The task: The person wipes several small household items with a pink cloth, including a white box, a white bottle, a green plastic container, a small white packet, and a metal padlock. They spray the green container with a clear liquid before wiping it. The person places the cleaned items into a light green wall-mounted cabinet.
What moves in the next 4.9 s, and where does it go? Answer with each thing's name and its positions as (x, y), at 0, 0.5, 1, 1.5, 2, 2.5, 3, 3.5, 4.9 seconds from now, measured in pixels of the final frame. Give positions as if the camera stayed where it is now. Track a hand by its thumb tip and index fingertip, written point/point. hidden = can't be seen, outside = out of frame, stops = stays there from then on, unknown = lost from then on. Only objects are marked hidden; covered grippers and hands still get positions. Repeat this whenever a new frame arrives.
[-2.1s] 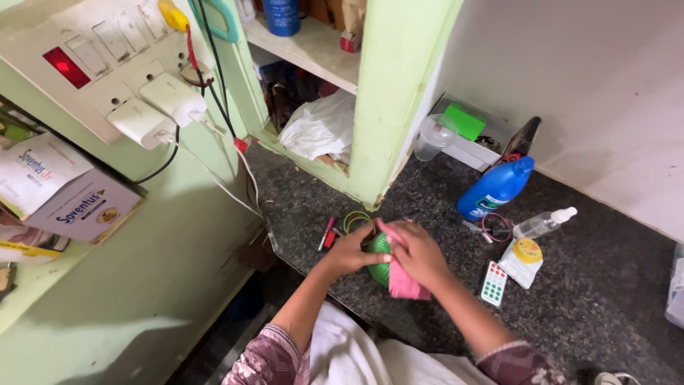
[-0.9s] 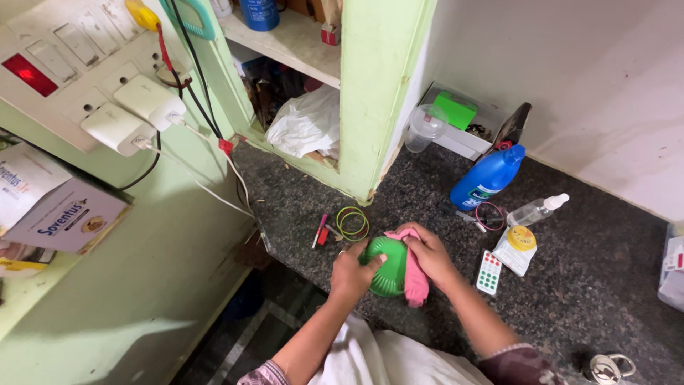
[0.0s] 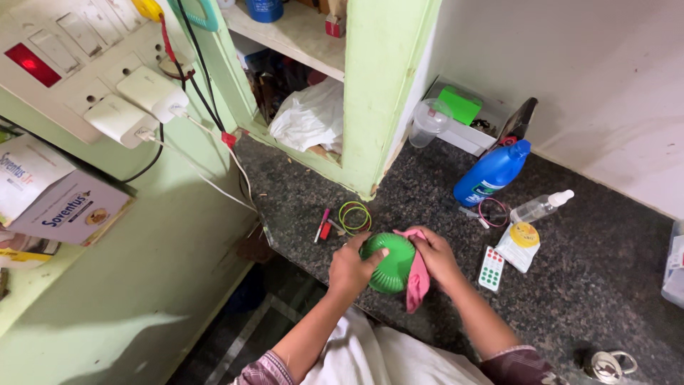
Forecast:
green plastic coin bank: (389, 262) (386, 264) (390, 262) (392, 263) (399, 262) (397, 258) (398, 255) (397, 261) (409, 261)
pink cloth: (418, 275) (412, 274) (497, 314) stops
clear spray bottle: (541, 207) (541, 207) (541, 207) (563, 218) (445, 290) (454, 295) (451, 276) (451, 269) (447, 272)
small yellow jar: (524, 235) (524, 235) (524, 235) (527, 265) (541, 277) stops
left hand: (386, 254)/(367, 234) (386, 253)/(363, 232) (388, 258)/(360, 227) (402, 286)/(361, 222) (404, 278)/(371, 219) (405, 273)/(372, 216) (406, 274)/(376, 215) (389, 290)/(391, 218) (404, 285)/(402, 223)
right hand: (413, 240)/(403, 236) (409, 237)/(398, 229) (490, 242)/(521, 235) (539, 228)/(573, 202) (431, 296)/(431, 247) (435, 284)/(433, 243) (436, 282)/(441, 238) (438, 280)/(445, 233) (435, 283)/(443, 243)

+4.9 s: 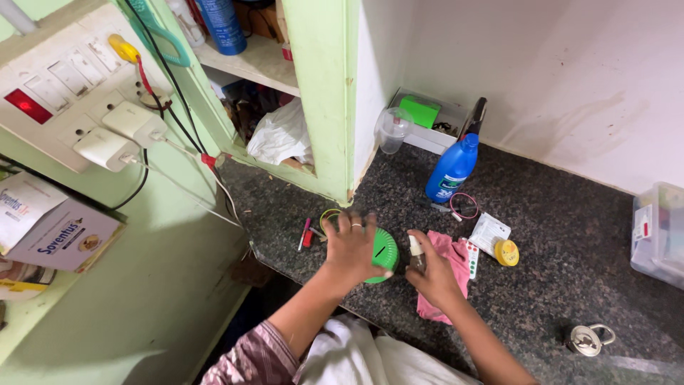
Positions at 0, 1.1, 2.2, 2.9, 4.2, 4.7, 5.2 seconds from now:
green plastic coin bank: (382, 255) (381, 248) (384, 242) (376, 231) (371, 247) (367, 255) (370, 249)
pink cloth: (449, 271) (449, 271) (449, 271) (449, 271) (419, 252) (369, 238) (397, 252)
clear spray bottle: (418, 260) (406, 237) (434, 274) (423, 256) (512, 272) stops
left hand: (379, 278)/(370, 220) (375, 270)/(368, 217) (393, 259)/(370, 202) (389, 228)/(361, 201) (365, 255)/(352, 242) (372, 260)/(350, 232) (366, 258)/(352, 227)
right hand: (410, 273)/(412, 234) (406, 250)/(394, 214) (424, 286)/(431, 249) (414, 264)/(422, 230) (429, 274)/(427, 245) (382, 230)/(374, 219) (404, 237)/(400, 242)

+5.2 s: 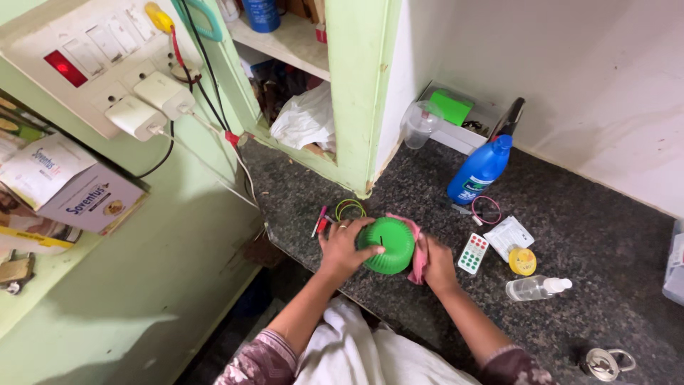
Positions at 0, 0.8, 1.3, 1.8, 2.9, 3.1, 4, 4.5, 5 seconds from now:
green plastic coin bank: (387, 245) (380, 247) (373, 241) (374, 241) (375, 235) (368, 241) stops
pink cloth: (417, 251) (405, 240) (400, 229) (402, 257) (391, 260) (384, 239) (389, 256) (397, 248) (391, 255)
left hand: (383, 254)/(371, 220) (376, 249)/(359, 230) (373, 245)/(348, 226) (368, 242)/(359, 215) (370, 239)/(341, 214) (370, 240)/(343, 211) (372, 233)/(350, 231) (373, 234)/(352, 229) (375, 232)/(356, 225)
right hand: (423, 236)/(419, 241) (402, 218)/(392, 213) (419, 225)/(407, 214) (398, 219)/(389, 220) (404, 224)/(398, 221) (381, 232)/(375, 216) (384, 225)/(378, 214) (386, 209)/(380, 208) (388, 217)/(384, 206)

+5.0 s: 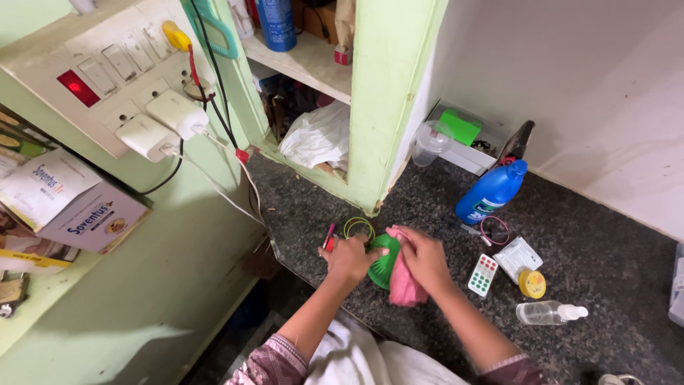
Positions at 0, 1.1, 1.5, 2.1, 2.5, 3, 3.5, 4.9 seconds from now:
green plastic coin bank: (384, 261) (389, 264) (391, 263) (400, 255) (392, 257) (394, 247) (387, 252) (435, 281)
pink cloth: (404, 278) (406, 283) (413, 279) (420, 276) (406, 287) (409, 292) (406, 264) (475, 260)
left hand: (388, 254)/(367, 245) (394, 249)/(376, 241) (396, 248)/(378, 240) (402, 265)/(374, 235) (408, 284)/(382, 227) (377, 232)/(419, 227) (391, 271)/(370, 244) (445, 299)/(428, 236)
right hand: (402, 239)/(397, 228) (415, 251)/(408, 242) (417, 239)/(414, 235) (428, 239)/(415, 232) (411, 242)/(401, 234) (415, 238)/(404, 226) (412, 220)/(414, 203) (449, 268)/(443, 246)

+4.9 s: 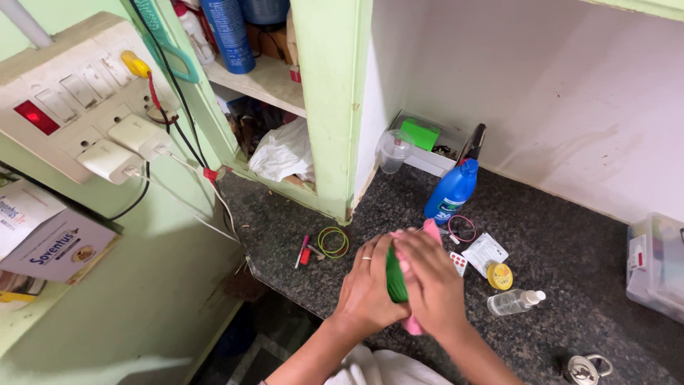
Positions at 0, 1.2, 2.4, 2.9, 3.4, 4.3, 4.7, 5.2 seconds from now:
green plastic coin bank: (395, 276) (402, 257) (418, 269) (432, 282) (433, 281) (431, 271) (444, 279) (444, 341)
pink cloth: (427, 251) (426, 297) (448, 328) (442, 352) (461, 331) (451, 334) (453, 339) (506, 343)
left hand: (409, 293)/(386, 234) (376, 245)/(409, 251) (426, 271)/(359, 184) (440, 325)/(389, 236) (432, 327)/(417, 235) (444, 322)/(390, 218) (441, 322)/(404, 225) (407, 354)/(442, 310)
right hand: (405, 261)/(399, 241) (411, 296)/(410, 267) (466, 274)/(446, 216) (477, 258)/(448, 235) (463, 242)/(438, 223) (473, 292)/(450, 223) (499, 289)/(487, 233) (438, 270)/(417, 238)

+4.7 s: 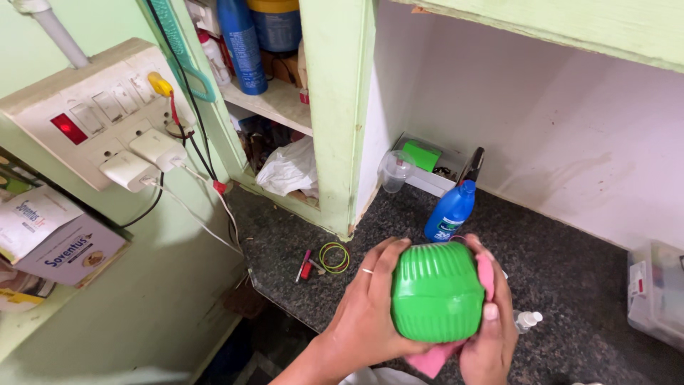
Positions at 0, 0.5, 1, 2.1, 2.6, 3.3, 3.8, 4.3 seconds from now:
green plastic coin bank: (436, 292) (435, 353) (412, 351) (329, 217) (146, 3) outside outside outside
pink cloth: (444, 351) (496, 357) (442, 357) hidden hidden hidden hidden hidden
left hand: (433, 335)/(400, 239) (400, 366)/(433, 321) (402, 370)/(434, 361) (278, 194)/(303, 159) (77, 18)/outside outside outside outside
right hand: (487, 302)/(478, 250) (431, 284)/(412, 253) (452, 371)/(446, 361) (318, 285)/(368, 172) (171, 98)/outside outside outside outside

